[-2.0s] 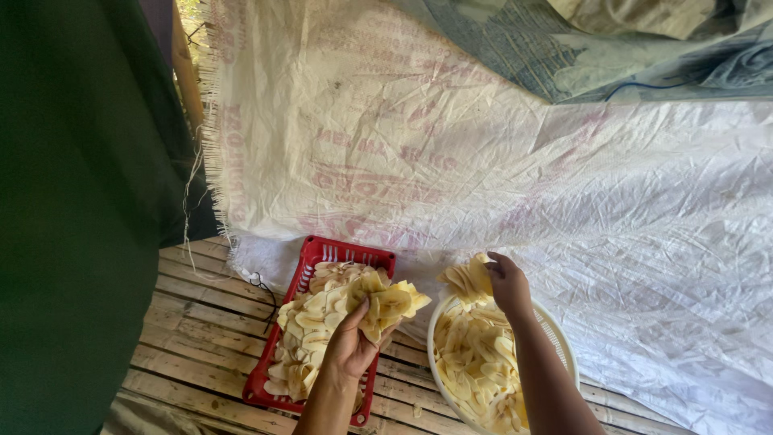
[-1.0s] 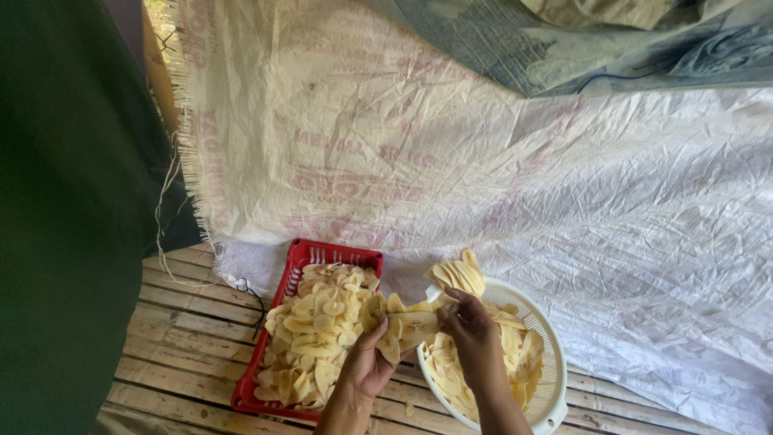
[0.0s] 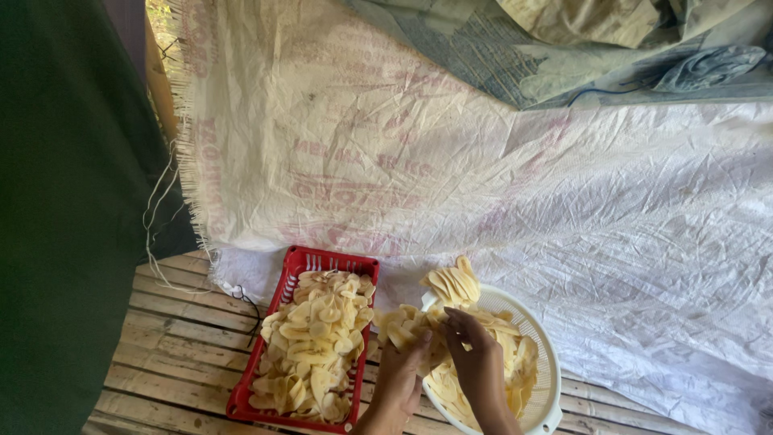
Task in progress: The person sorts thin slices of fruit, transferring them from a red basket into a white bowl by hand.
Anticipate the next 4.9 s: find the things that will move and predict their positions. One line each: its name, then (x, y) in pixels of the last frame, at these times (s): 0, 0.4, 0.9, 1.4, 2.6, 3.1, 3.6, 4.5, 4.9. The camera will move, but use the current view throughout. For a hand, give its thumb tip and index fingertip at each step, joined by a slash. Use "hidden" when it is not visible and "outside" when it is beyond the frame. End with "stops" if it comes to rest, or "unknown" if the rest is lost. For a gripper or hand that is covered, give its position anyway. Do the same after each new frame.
bunch of banana slices: (411, 329) (428, 334) (431, 339) (428, 336) (416, 336) (434, 349) (436, 335) (409, 316) (419, 308)
left hand: (426, 332)/(421, 317) (428, 336)/(426, 324) (418, 328)/(430, 326) (420, 330)/(431, 323) (435, 359)/(430, 340) (430, 354)/(433, 333) (421, 337)/(434, 324) (409, 322)/(414, 309) (426, 317)/(431, 308)
right hand: (447, 332)/(450, 311) (495, 317)/(499, 300) (465, 330)/(468, 322) (437, 356)/(440, 332) (410, 346)/(416, 321) (488, 315)/(485, 304) (447, 364)/(445, 338) (494, 306)/(491, 295) (442, 330)/(444, 311)

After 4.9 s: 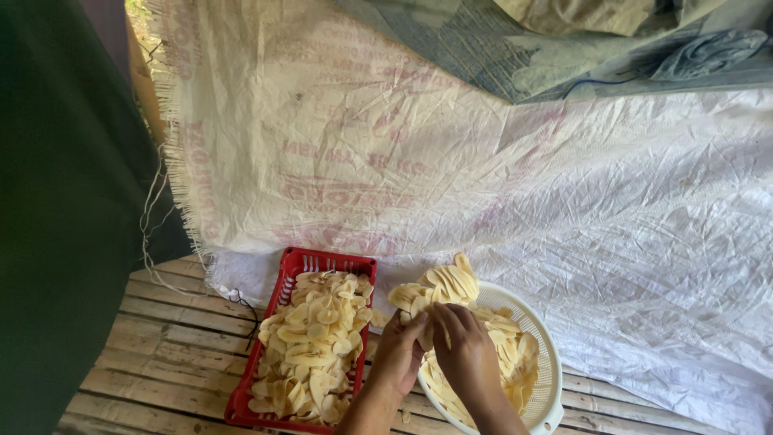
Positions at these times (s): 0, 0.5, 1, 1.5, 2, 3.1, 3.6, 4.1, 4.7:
left hand: (421, 313)/(427, 304) (392, 306)/(408, 298) (406, 312)/(420, 297) (395, 310)/(408, 296) (414, 317)/(415, 303) (415, 313)/(417, 301) (420, 322)/(416, 308) (418, 323)/(412, 306) (435, 331)/(428, 314)
right hand: (438, 326)/(439, 307) (523, 295)/(515, 283) (426, 331)/(436, 314) (486, 313)/(488, 306) (434, 337)/(442, 315) (468, 325)/(467, 304) (446, 331)/(440, 319) (507, 294)/(502, 281) (452, 319)/(456, 304)

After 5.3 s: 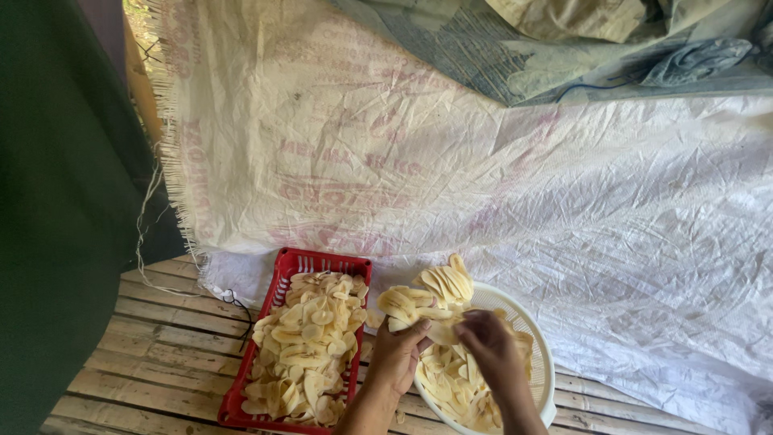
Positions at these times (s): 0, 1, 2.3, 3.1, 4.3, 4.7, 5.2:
bunch of banana slices: (411, 307) (412, 317) (415, 313) (411, 306) (432, 323) (431, 319) (435, 329)
left hand: (426, 322)/(418, 302) (419, 327)/(419, 317) (423, 325)/(421, 306) (438, 324)/(426, 302) (442, 342)/(442, 326) (444, 335)/(441, 317) (436, 337)/(451, 334)
right hand: (460, 327)/(464, 320) (479, 334)/(474, 327) (492, 326)/(486, 317) (518, 316)/(516, 307) (500, 324)/(497, 316) (463, 344)/(466, 330) (456, 353)/(450, 332)

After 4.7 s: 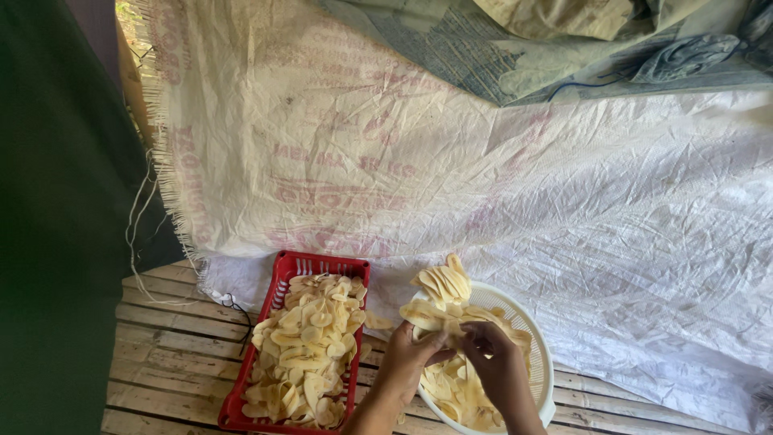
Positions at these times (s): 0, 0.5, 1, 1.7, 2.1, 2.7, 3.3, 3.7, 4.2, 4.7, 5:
bunch of banana slices: (430, 318) (434, 329) (439, 343) (450, 328) (418, 318) (417, 317) (420, 320) (422, 321) (425, 320) (426, 321) (431, 324)
left hand: (443, 334)/(440, 316) (435, 336)/(451, 333) (436, 345)/(447, 330) (456, 343)/(451, 322) (430, 330)/(426, 318) (425, 321)/(422, 310) (429, 325)/(423, 315) (426, 322)/(418, 310) (433, 324)/(427, 316) (442, 332)/(436, 318) (446, 334)/(439, 317)
right hand: (463, 343)/(466, 329) (456, 352)/(450, 331) (493, 333)/(488, 317) (482, 343)/(475, 332) (513, 334)/(505, 325) (444, 337)/(443, 321) (444, 341)/(444, 325) (466, 332)/(461, 319) (456, 333)/(456, 318) (453, 336)/(451, 320) (463, 341)/(459, 322)

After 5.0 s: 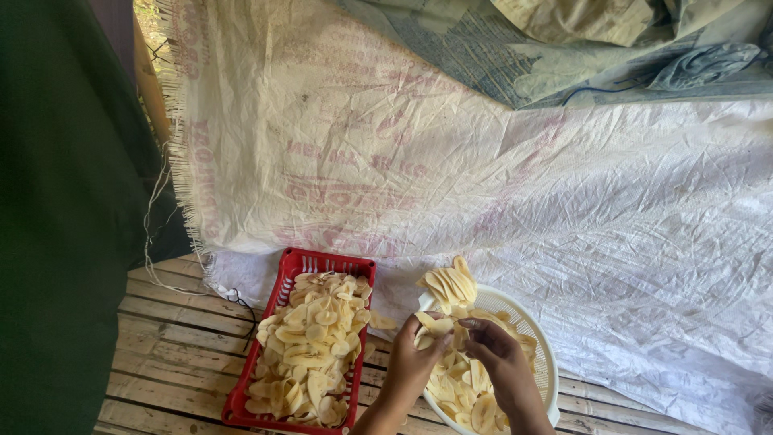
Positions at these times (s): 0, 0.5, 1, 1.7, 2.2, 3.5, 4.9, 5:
bunch of banana slices: (436, 326) (437, 327) (454, 335) (435, 331) (445, 344) hidden hidden hidden
bunch of banana slices: hidden hidden hidden hidden hidden (315, 314) (285, 289) (286, 289)
left hand: (451, 337)/(444, 320) (452, 337)/(446, 323) (448, 348)/(454, 333) (423, 322)/(444, 318) (432, 330)/(446, 335) (342, 332)/(338, 295) (253, 276)/(280, 267) (248, 279)/(276, 266)
right hand: (468, 344)/(464, 325) (479, 354)/(474, 334) (476, 337)/(476, 325) (500, 341)/(504, 323) (467, 344)/(465, 334) (515, 323)/(516, 313) (432, 339)/(428, 329) (416, 341)/(411, 331)

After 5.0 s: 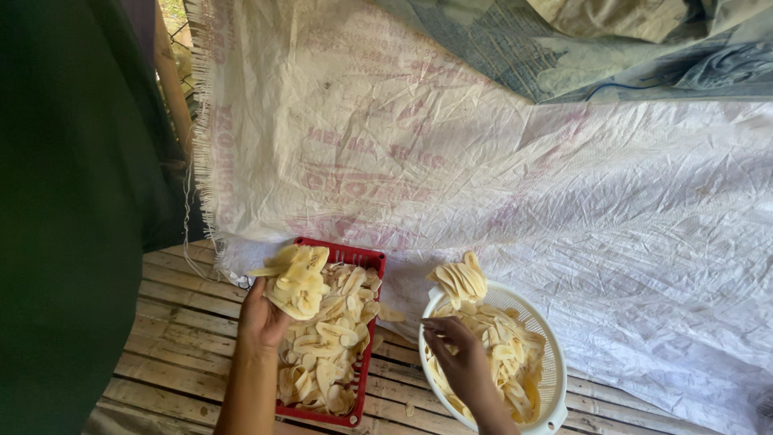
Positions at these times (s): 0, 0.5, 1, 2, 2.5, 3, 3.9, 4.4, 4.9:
bunch of banana slices: (296, 280) (360, 315) (393, 336) (415, 346) (428, 351) (427, 350) (426, 344) stops
left hand: (260, 270)/(286, 257) (347, 321)/(354, 296) (393, 329)/(396, 314) (407, 341)/(416, 324) (427, 360)/(437, 333) (421, 354)/(429, 330) (411, 352)/(425, 318) stops
right hand: (425, 337)/(420, 327) (394, 340)/(387, 322) (407, 346)/(407, 329) (490, 310)/(489, 302) (436, 345)/(443, 335) (500, 330)/(500, 317) (512, 327)/(523, 306) (445, 362)/(441, 344) (443, 355)/(441, 342)

